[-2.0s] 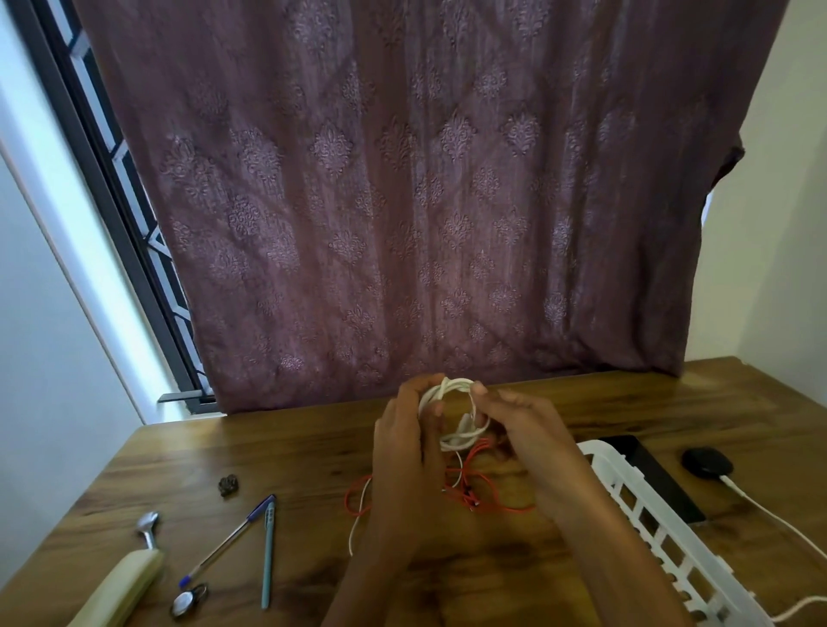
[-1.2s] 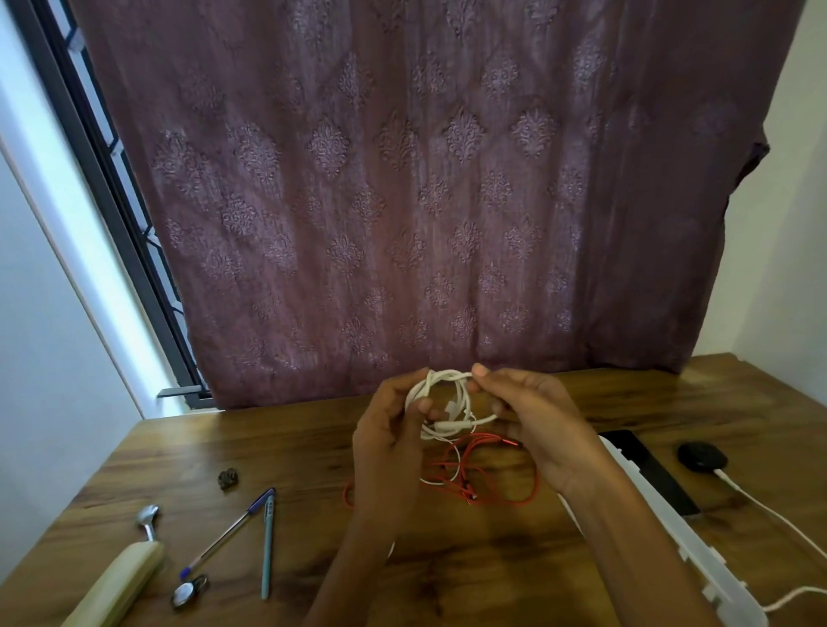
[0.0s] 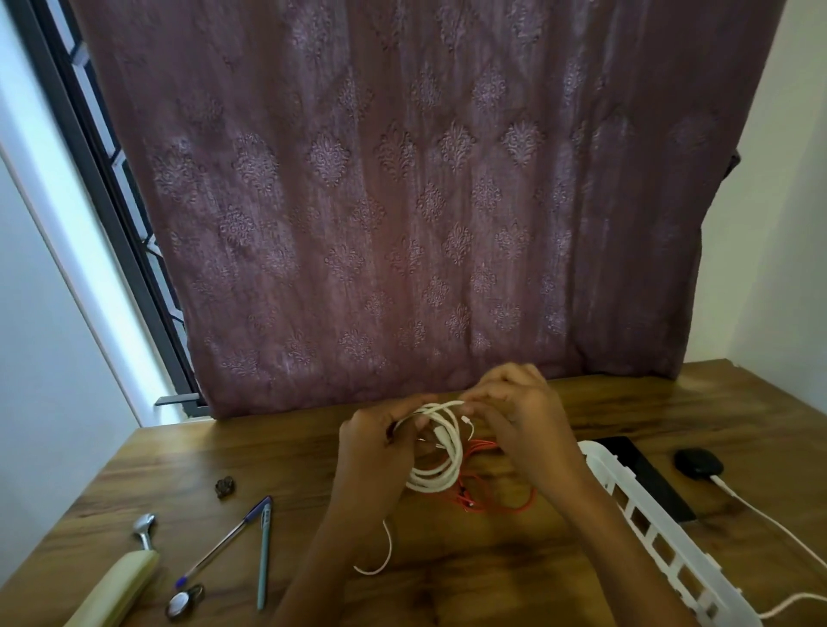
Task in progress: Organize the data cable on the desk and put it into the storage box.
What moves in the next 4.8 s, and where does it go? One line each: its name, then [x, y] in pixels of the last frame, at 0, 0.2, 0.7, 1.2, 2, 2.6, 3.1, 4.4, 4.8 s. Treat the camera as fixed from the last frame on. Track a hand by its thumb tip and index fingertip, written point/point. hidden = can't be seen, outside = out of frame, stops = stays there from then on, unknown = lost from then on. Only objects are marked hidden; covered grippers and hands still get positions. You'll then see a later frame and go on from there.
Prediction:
thick white coiled cable: [435, 446] [441, 439] [437, 437] [450, 437] [442, 428] [424, 413] [424, 424] [687, 574] [679, 604]
left hand: [423, 415]/[445, 394] [422, 411]/[435, 388] [417, 411]/[420, 384] [444, 439]/[442, 397] [431, 418]/[438, 391] [412, 403]/[412, 378] [409, 417]/[407, 396] [635, 557]/[613, 517] [640, 569]/[615, 534]
right hand: [463, 401]/[457, 402] [462, 415]/[445, 414] [441, 436]/[439, 411] [451, 421]/[456, 397] [449, 417]/[458, 398] [454, 418]/[451, 407] [459, 440]/[457, 434] [710, 579]/[711, 566] [685, 589]/[668, 573]

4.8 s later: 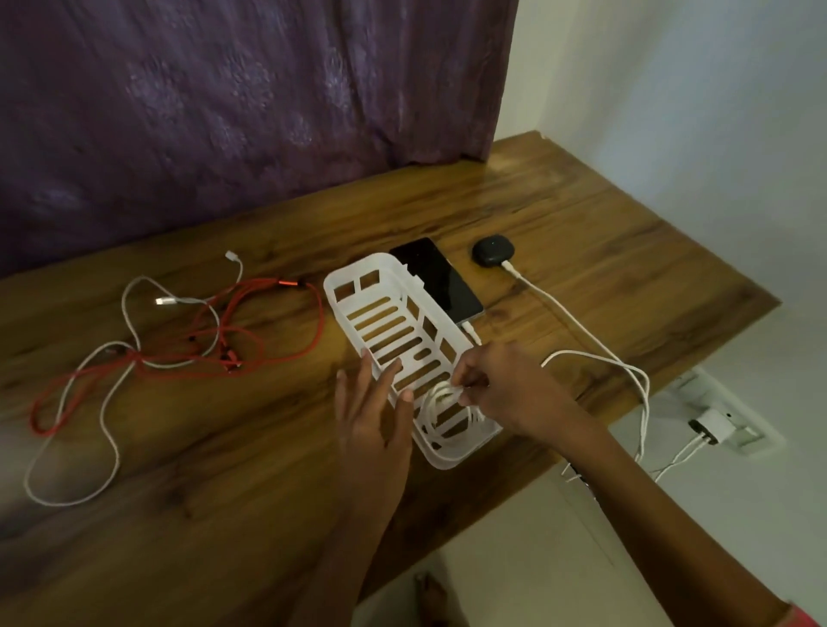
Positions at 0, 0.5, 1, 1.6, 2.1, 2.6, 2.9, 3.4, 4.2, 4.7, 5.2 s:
red data cable: [222, 346] [222, 346] [222, 346] [222, 346] [215, 338] [198, 328] [164, 352] [198, 342] [152, 355] [138, 354] [123, 357]
left hand: [412, 392]/[395, 357] [407, 397]/[389, 361] [387, 386]/[381, 352] [87, 450]/[64, 420] outside outside outside outside outside outside outside
right hand: [458, 392]/[445, 381] [457, 410]/[453, 384] [420, 381]/[409, 359] [129, 416]/[115, 402] [94, 446]/[62, 435] outside [23, 322]/[2, 313] [162, 279]/[168, 308] [34, 362]/[20, 330] outside outside

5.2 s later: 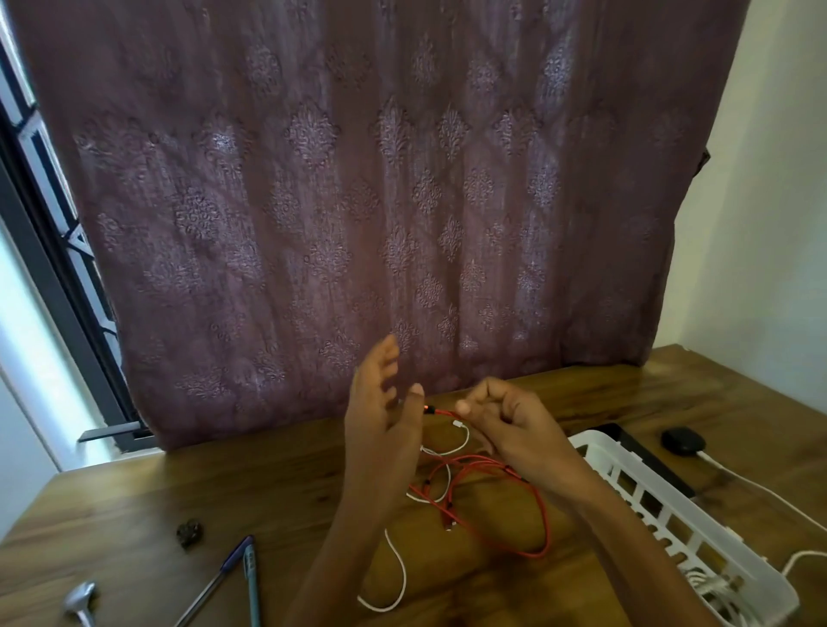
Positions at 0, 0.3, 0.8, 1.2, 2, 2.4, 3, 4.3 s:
red data cable: [478, 476] [487, 477] [443, 458] [429, 443] [447, 425] [420, 393] [415, 407] [387, 352]
left hand: [421, 381]/[422, 345] [457, 420]/[483, 438] [412, 369]/[427, 367] [363, 366]/[379, 348] [410, 370]/[457, 375] [369, 358]/[411, 344] [412, 383]/[428, 359] [346, 314]/[369, 300]
right hand: [453, 400]/[459, 417] [452, 381]/[469, 395] [447, 428]/[440, 439] [448, 454]/[430, 444] [459, 344]/[448, 346] [455, 421]/[432, 425] [444, 456]/[428, 451] [435, 408]/[437, 410]

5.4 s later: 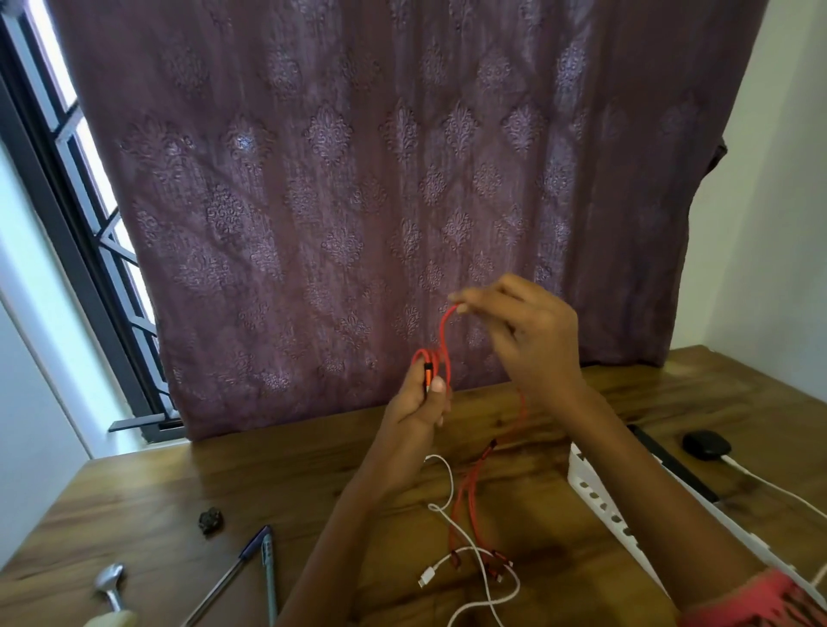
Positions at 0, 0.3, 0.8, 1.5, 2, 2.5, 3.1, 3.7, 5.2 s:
red data cable: [441, 365] [463, 359] [391, 306] [399, 270] [434, 254] [429, 256] [393, 294] [466, 331] [460, 373]
left hand: [446, 369]/[462, 366] [441, 350]/[478, 352] [360, 283]/[392, 275] [425, 271]/[440, 260] [424, 233]/[449, 247] [393, 227]/[439, 223] [415, 299]/[427, 289] [444, 300]/[472, 317] [425, 340]/[490, 373]
right hand: [466, 294]/[452, 287] [462, 276]/[455, 270] [435, 396]/[436, 368] [456, 275]/[433, 269] [450, 208]/[439, 200] [463, 287]/[452, 307] [442, 374]/[426, 363] [462, 277]/[449, 275] [455, 316]/[432, 298]

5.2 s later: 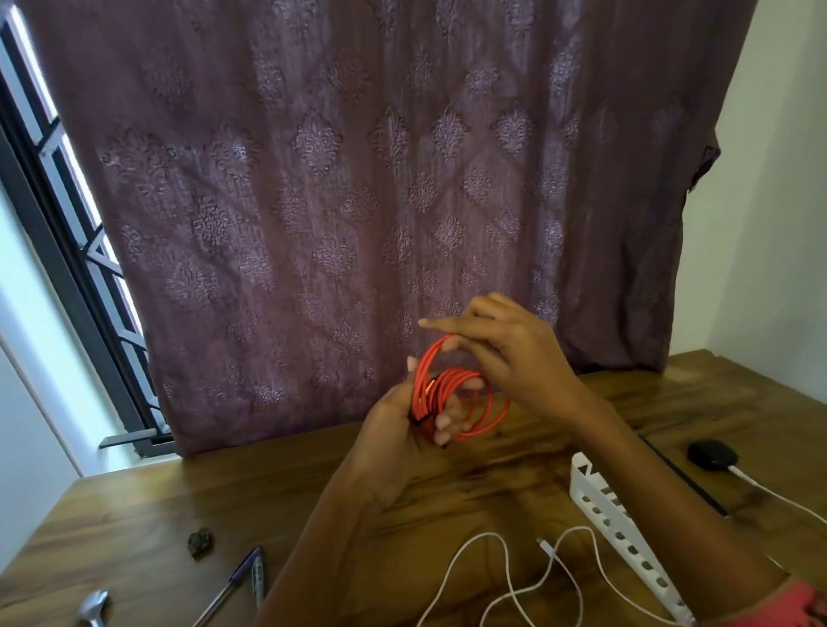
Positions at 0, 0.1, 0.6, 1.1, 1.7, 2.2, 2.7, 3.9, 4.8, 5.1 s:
red data cable: [452, 392] [449, 395] [431, 394] [435, 408] [437, 433] [436, 433] [438, 436] [427, 431] [447, 438] [428, 428]
left hand: [416, 356]/[484, 391] [400, 352]/[480, 387] [383, 347]/[431, 378] [409, 368]/[432, 397] [420, 389]/[441, 422] [435, 393]/[446, 431] [439, 396]/[441, 429] [433, 406]/[423, 387] [443, 421]/[440, 393] [427, 413]/[420, 384]
right hand: [446, 331]/[422, 313] [450, 336]/[429, 318] [449, 384]/[432, 349] [446, 416]/[446, 410] [441, 427]/[428, 428] [455, 424]/[444, 417] [455, 424]/[444, 418] [437, 425]/[429, 426] [457, 383]/[492, 427] [457, 388]/[475, 420]

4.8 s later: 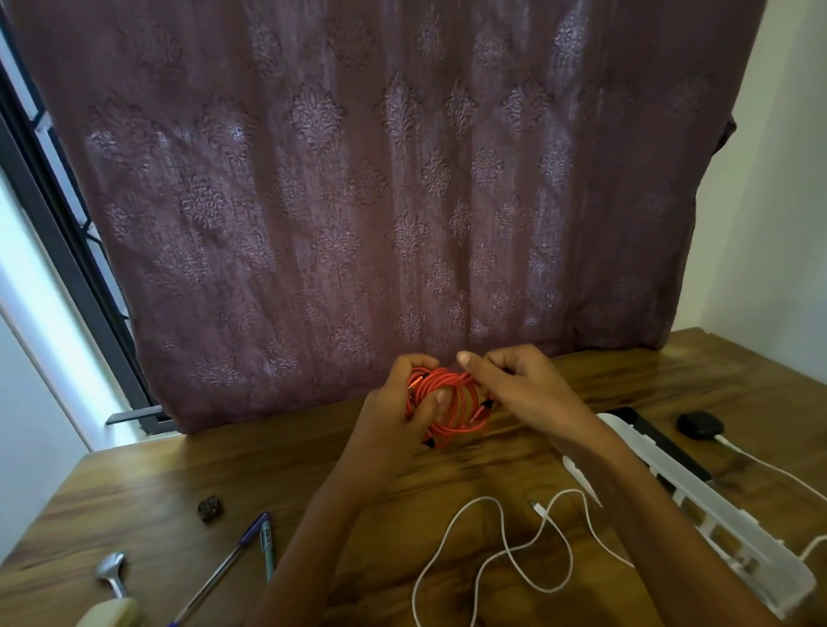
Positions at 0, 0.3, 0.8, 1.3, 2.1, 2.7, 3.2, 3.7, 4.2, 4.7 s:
red data cable: [446, 402] [428, 393] [442, 391] [453, 397] [452, 389] [449, 410] [450, 408] [448, 424] [470, 416] [588, 429]
left hand: [441, 387]/[439, 360] [426, 380]/[419, 352] [436, 397]/[453, 361] [452, 387]/[454, 368] [441, 378]/[443, 367] [440, 411]/[451, 404] [442, 414]/[445, 401] [428, 413]/[446, 417] [453, 390]/[468, 399] [572, 400]/[590, 421]
right hand: [455, 350]/[488, 392] [455, 355]/[472, 385] [490, 330]/[499, 372] [491, 362]/[476, 385] [467, 379]/[458, 385] [460, 401]/[448, 395] [462, 399]/[455, 398] [464, 420]/[440, 420] [486, 417]/[461, 419] [604, 442]/[599, 438]

